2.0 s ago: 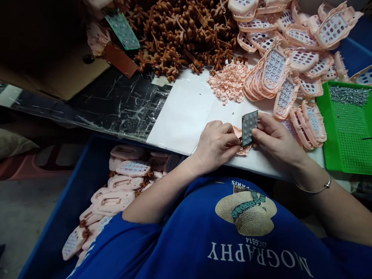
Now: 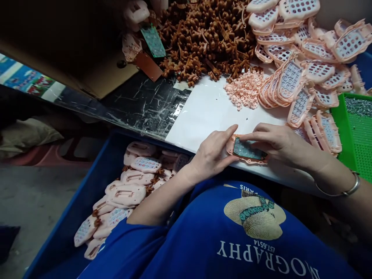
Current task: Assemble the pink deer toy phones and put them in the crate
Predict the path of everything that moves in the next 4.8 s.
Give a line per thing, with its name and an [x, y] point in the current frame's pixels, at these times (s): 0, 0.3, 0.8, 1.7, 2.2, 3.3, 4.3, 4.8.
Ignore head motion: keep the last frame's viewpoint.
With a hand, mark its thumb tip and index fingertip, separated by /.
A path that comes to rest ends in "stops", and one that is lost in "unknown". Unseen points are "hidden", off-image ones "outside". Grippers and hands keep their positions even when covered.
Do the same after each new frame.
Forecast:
green circuit board: [249, 150] [254, 151] [256, 153] [259, 152] [262, 150] [281, 159] stops
pink phone back shell: [247, 151] [253, 153] [255, 155] [260, 154] [262, 152] [281, 160] stops
left hand: [241, 160]/[240, 124] [248, 163]/[247, 129] [250, 164]/[249, 130] [256, 166]/[259, 155] [253, 162]/[257, 156] [269, 167]/[270, 168] [271, 169]/[284, 165] [275, 175]/[280, 169]
right hand: [252, 144]/[239, 140] [258, 146]/[244, 143] [260, 147]/[245, 145] [273, 142]/[264, 132] unknown

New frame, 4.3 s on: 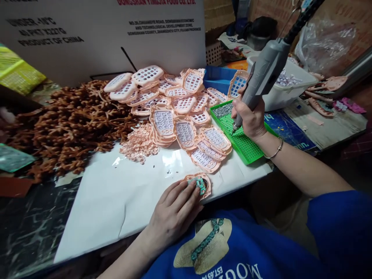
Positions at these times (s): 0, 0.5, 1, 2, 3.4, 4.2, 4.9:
green circuit board: [199, 185] [198, 188] [199, 188] [199, 188] [202, 181] [193, 190] [196, 186]
gray electric screwdriver: [262, 78] [250, 105] [236, 138] [233, 137] [271, 77] [247, 115] [217, 165]
left hand: [198, 200]/[201, 191] [201, 204]/[203, 195] [201, 205]/[204, 193] [201, 204]/[205, 193] [204, 195]/[210, 186] [175, 184]/[177, 176] [192, 189]/[189, 187]

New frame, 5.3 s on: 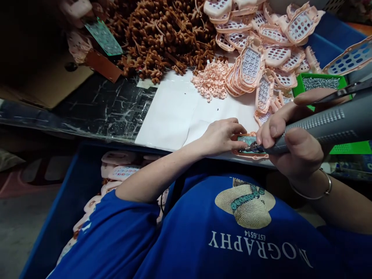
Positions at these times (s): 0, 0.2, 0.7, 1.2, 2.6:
gray electric screwdriver: [327, 126] [326, 127] [320, 130] outside [369, 144]
left hand: [247, 144]/[239, 142] [247, 145]/[239, 142] [246, 144]/[240, 140] [244, 135]/[244, 129] [246, 157]/[250, 128]
right hand: [285, 136]/[309, 103] [283, 138]/[304, 106] [261, 148]/[278, 122] [340, 124]/outside [301, 150]/[328, 118]

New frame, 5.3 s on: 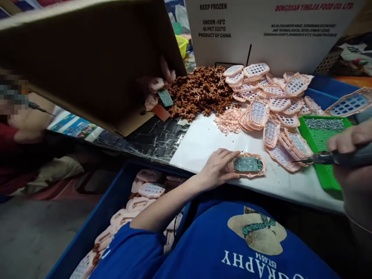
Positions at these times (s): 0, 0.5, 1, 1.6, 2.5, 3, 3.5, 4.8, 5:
green circuit board: [248, 164] [245, 164] [245, 164] [250, 163] [247, 169] [249, 169] [248, 170] [238, 160] [248, 154]
pink phone back shell: [248, 165] [244, 166] [244, 166] [251, 164] [248, 170] [249, 170] [248, 171] [239, 162] [252, 155]
brown plastic antlers: hidden hidden [221, 127] [272, 158] [260, 167] [261, 166] [259, 171] [258, 152] [258, 139]
left hand: [241, 177]/[242, 154] [193, 110]/[192, 108] [214, 130]/[210, 127] [258, 173]/[259, 153] [244, 176]/[249, 163] [244, 176]/[249, 163] [243, 176]/[250, 165] [244, 171]/[241, 147] [250, 160]/[249, 141]

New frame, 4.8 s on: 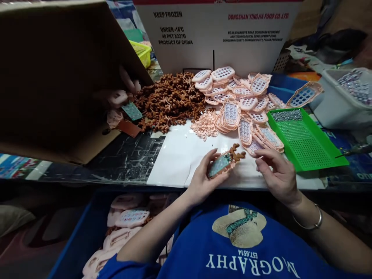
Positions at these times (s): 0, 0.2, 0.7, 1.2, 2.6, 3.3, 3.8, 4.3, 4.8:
green circuit board: [220, 164] [228, 156] hidden hidden hidden hidden hidden hidden hidden
pink phone back shell: [221, 166] [232, 156] [275, 132] [278, 128] [266, 128] [242, 164] [247, 200] [247, 203] [250, 205]
brown plastic antlers: [236, 153] [233, 140] [271, 111] hidden hidden [235, 151] [240, 176] [241, 185] [246, 188]
pink keypad front shell: [254, 146] [254, 146] [254, 146] [263, 153] [243, 145] [239, 171] [247, 203] [247, 207] [250, 208]
left hand: [227, 174]/[220, 150] [229, 163]/[226, 143] [254, 160]/[255, 140] [259, 144]/[263, 141] [250, 146]/[252, 140] [244, 176]/[242, 152] [242, 195]/[247, 183] [241, 201]/[248, 189] [249, 206]/[252, 195]
right hand: [251, 162]/[248, 152] [233, 170]/[235, 143] [267, 144]/[272, 117] [273, 132]/[275, 115] [264, 138]/[262, 116] [248, 179]/[249, 154] [249, 186]/[247, 183] [251, 199]/[256, 196] [256, 198]/[260, 199]

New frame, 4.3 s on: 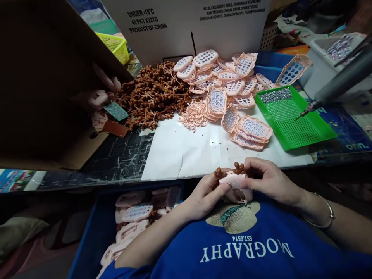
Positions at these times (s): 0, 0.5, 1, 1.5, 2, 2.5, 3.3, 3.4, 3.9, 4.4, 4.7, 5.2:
pink phone back shell: [236, 187] [238, 188] [236, 180] [235, 172] [230, 163] [218, 163] [220, 168] [224, 174] [225, 175] [227, 157] [262, 166] [263, 164]
gray electric screwdriver: [343, 81] [343, 81] [343, 81] [343, 81] [343, 81] [343, 81] [343, 81] [343, 81] [343, 81] [343, 81] [343, 81] outside
brown plastic antlers: [229, 170] [234, 172] [234, 166] [237, 165] [238, 151] [196, 161] [208, 162] [208, 157] [206, 157] [212, 135] [260, 138] [262, 139]
pink keypad front shell: [236, 190] [239, 191] [236, 183] [234, 170] [230, 161] [218, 159] [220, 166] [224, 174] [225, 176] [227, 159] [263, 167] [264, 164]
left hand: [229, 185]/[236, 174] [237, 189]/[240, 179] [232, 180]/[234, 169] [233, 180]/[233, 164] [226, 170]/[227, 157] [225, 173]/[222, 157] [228, 176]/[222, 156] [225, 174]/[221, 156] [229, 171]/[225, 161] [227, 145]/[228, 138] [268, 155]/[271, 151] [273, 152]/[265, 145]
right hand: [238, 183]/[244, 179] [243, 180]/[248, 181] [241, 175]/[242, 172] [241, 173]/[240, 165] [241, 164]/[240, 149] [232, 168]/[227, 157] [227, 166]/[222, 162] [230, 160]/[224, 158] [219, 154]/[217, 157] [265, 153]/[261, 135] outside [319, 60]/[309, 61]

